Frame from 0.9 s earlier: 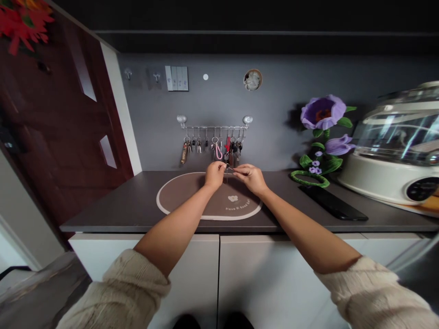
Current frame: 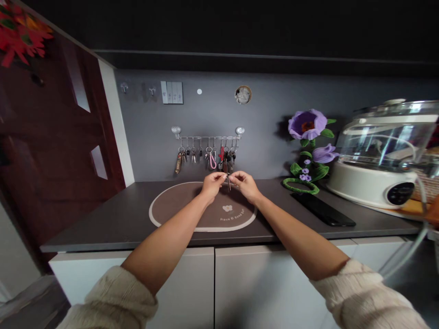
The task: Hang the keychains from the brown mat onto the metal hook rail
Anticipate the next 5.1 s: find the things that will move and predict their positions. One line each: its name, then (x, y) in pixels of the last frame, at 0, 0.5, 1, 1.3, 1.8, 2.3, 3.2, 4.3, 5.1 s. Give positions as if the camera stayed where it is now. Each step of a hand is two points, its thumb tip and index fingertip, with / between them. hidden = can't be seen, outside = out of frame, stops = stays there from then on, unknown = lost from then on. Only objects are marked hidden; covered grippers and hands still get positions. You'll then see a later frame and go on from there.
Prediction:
keychain with tan cylindrical charm: (179, 161) (179, 161) (179, 161) (179, 161) (179, 161) (179, 161) (179, 161) (186, 153) (186, 174)
keychain with red strap: (222, 156) (222, 156) (222, 156) (222, 156) (222, 156) (222, 156) (222, 156) (222, 151) (227, 139)
dark keychain with brown strap: (228, 160) (228, 160) (228, 160) (228, 160) (228, 160) (228, 160) (228, 160) (228, 152) (228, 175)
key ring with dark-headed keys: (228, 180) (234, 176) (242, 157) (240, 152) (239, 154) (237, 154) (237, 154) (234, 151) (240, 134)
left hand: (226, 176)/(227, 174) (226, 178)/(226, 176) (221, 178)/(223, 179) (220, 178)/(222, 180) (219, 178)/(221, 180) (220, 177)/(218, 173) (194, 219)/(176, 177) (202, 150)/(191, 149) (197, 134)/(196, 131)
right hand: (230, 177)/(231, 178) (236, 171)/(237, 174) (245, 151)/(244, 152) (242, 146)/(240, 146) (240, 149)/(239, 150) (239, 154)/(238, 156) (224, 212)/(241, 176) (219, 152)/(237, 148) (230, 133)/(239, 130)

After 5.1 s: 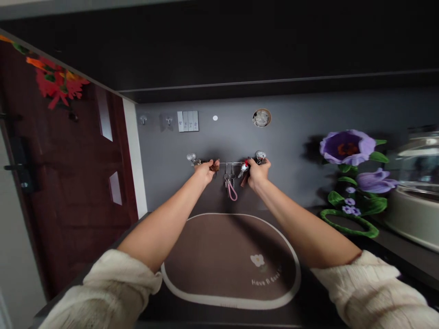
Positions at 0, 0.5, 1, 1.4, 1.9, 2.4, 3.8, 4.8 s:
keychain with tan cylindrical charm: (202, 208) (203, 230) (195, 237) stops
keychain with pink loop strap: (231, 188) (231, 188) (229, 183) (229, 177) (228, 228) (225, 240) stops
keychain with red strap: (246, 166) (249, 230) (243, 231) stops
dark keychain with brown strap: (252, 212) (255, 240) (269, 251) stops
key ring with dark-headed keys: (261, 160) (261, 182) (260, 207) (260, 230) stops
left hand: (213, 162)/(212, 159) (213, 223)/(209, 220) (203, 219)/(194, 224) (201, 218)/(196, 223) (197, 216)/(194, 220) (202, 199)/(192, 211) (193, 204)/(195, 205) (197, 220)/(199, 220)
right hand: (248, 159)/(259, 155) (244, 222)/(249, 217) (222, 184)/(232, 181) (230, 171)/(229, 173) (223, 215)/(229, 221) (230, 199)/(236, 206) (212, 203)/(210, 205) (207, 219)/(205, 222)

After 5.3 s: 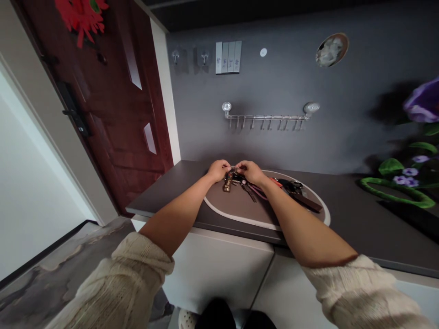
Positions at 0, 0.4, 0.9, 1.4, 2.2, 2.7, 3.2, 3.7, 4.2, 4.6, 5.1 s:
keychain with tan cylindrical charm: (228, 180) (225, 178) (225, 173) (224, 173) (229, 171) (229, 146) (223, 140) (224, 144) stops
left hand: (230, 169)/(231, 170) (228, 163)/(229, 165) (227, 157)/(228, 159) (228, 156)/(229, 157) (230, 150)/(231, 153) (219, 152)/(221, 158) (215, 150)/(219, 155) (214, 149)/(218, 155) (222, 155)/(224, 161) (227, 168)/(227, 170) (227, 180)/(225, 181)
right hand: (238, 171)/(234, 170) (236, 168)/(233, 166) (235, 168)/(233, 161) (233, 163)/(232, 160) (239, 155)/(238, 157) (239, 134)/(240, 135) (233, 130)/(232, 127) (232, 133)/(231, 132) (233, 142)/(234, 141) (234, 161)/(233, 160) (234, 178)/(230, 177)

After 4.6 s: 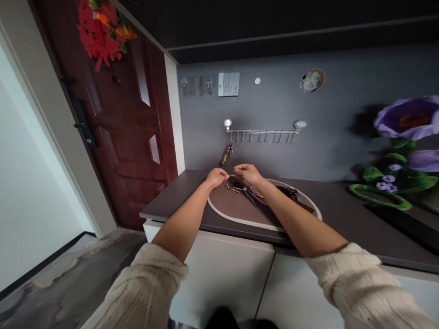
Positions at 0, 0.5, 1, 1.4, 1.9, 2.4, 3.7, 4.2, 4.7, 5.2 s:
ring of small silver keys: (229, 187) (229, 187) (228, 188) (226, 188) (229, 184) (231, 174) (243, 160) (237, 148) stops
left hand: (229, 177)/(229, 179) (229, 188)/(227, 189) (228, 188)/(227, 190) (227, 185)/(226, 182) (231, 176)/(228, 174) (233, 171)/(228, 169) (232, 168)/(231, 175) stops
right hand: (235, 170)/(234, 169) (235, 186)/(232, 185) (236, 187)/(232, 185) (235, 186)/(231, 185) (235, 181)/(232, 181) (230, 177)/(230, 175) (242, 157)/(242, 160) (238, 141)/(237, 143) (238, 144)/(238, 147) (240, 149)/(238, 150)

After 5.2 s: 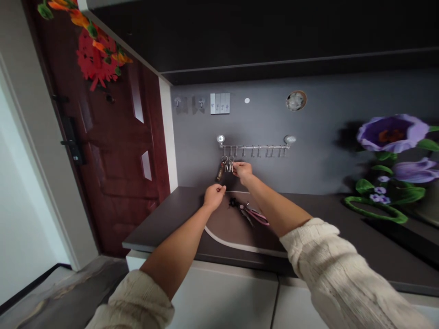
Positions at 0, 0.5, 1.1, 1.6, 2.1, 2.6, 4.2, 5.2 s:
black-headed key on ring: (233, 201) (233, 201) (233, 201) (230, 202) (230, 198) (233, 193) (240, 169) (237, 165)
left hand: (225, 186)/(225, 194) (227, 195)/(228, 195) (228, 198)/(228, 197) (228, 198)/(228, 196) (228, 190)/(229, 191) stops
right hand: (233, 164)/(232, 165) (237, 186)/(234, 186) (235, 199)/(235, 201) (233, 199)/(233, 201) (232, 191)/(233, 192) (233, 186)/(231, 187) (242, 166)/(242, 167) (240, 160)/(239, 160)

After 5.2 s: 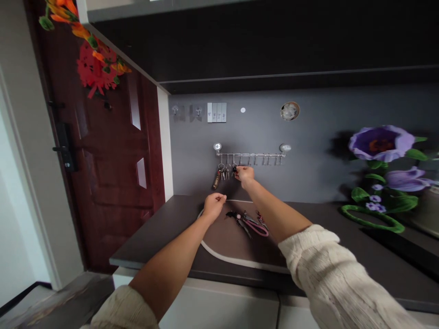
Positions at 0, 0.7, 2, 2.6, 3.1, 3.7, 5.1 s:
bunch of black and silver keys: (230, 215) (230, 215) (230, 213) (232, 208) (232, 205) (233, 202) (241, 169)
left hand: (227, 196)/(227, 200) (226, 199)/(226, 201) (228, 205)/(229, 205) (231, 201)/(230, 203) (229, 198)/(228, 199) (231, 196)/(229, 197) (234, 199)/(234, 201)
right hand: (237, 167)/(235, 168) (240, 177)/(238, 178) (233, 207)/(232, 210) (233, 198)/(233, 201) (232, 198)/(232, 200) (233, 198)/(233, 197) (244, 165)/(245, 164)

